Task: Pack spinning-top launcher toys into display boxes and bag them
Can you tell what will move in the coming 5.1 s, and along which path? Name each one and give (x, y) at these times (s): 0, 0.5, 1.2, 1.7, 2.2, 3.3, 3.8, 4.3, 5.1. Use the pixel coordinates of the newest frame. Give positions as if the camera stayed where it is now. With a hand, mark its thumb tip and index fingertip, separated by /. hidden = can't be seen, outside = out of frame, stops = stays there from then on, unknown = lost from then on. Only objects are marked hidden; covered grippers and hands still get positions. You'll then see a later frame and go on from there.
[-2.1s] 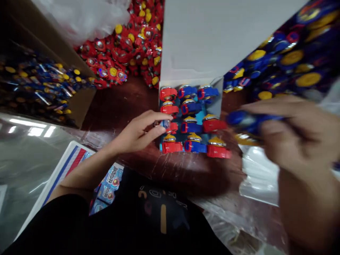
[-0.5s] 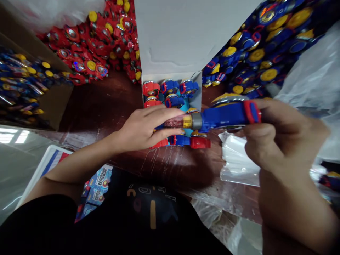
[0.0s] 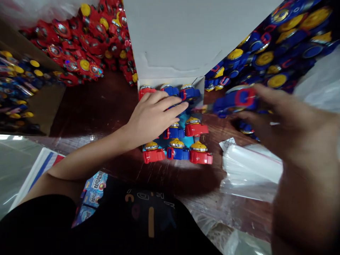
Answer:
blue spinning-top launcher toy: (205, 118) (194, 111) (190, 107) (190, 107) (190, 107) hidden hidden hidden hidden
blue toy display box: (173, 110) (173, 110) (170, 111) (170, 112) (167, 114) (165, 108) (161, 116) stops
clear plastic bag: hidden hidden hidden hidden hidden hidden (256, 154) (270, 163) hidden
left hand: (188, 117)/(200, 106) (185, 122)/(189, 115) (136, 130)/(143, 105) (136, 128)/(152, 107) outside/(150, 29) (141, 135)/(138, 132) (126, 122)/(122, 113) (186, 106)/(193, 85) unknown

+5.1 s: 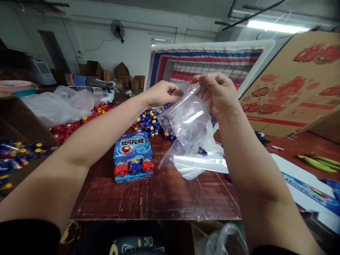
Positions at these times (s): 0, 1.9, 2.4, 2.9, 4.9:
clear plastic bag: (186, 124) (141, 214) (149, 244) outside hidden
left hand: (187, 95)/(189, 92) (101, 173)/(110, 184) (129, 195)/(126, 194) (113, 252)/(110, 252) unknown

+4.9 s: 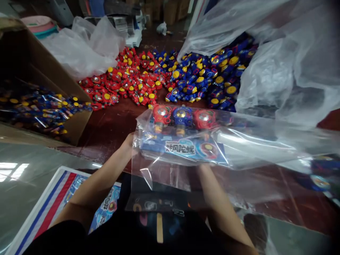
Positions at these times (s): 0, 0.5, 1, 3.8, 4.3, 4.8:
blue toy display box: hidden hidden (193, 154) hidden hidden (173, 133)
clear plastic bag: hidden hidden (191, 155) hidden hidden (173, 124)

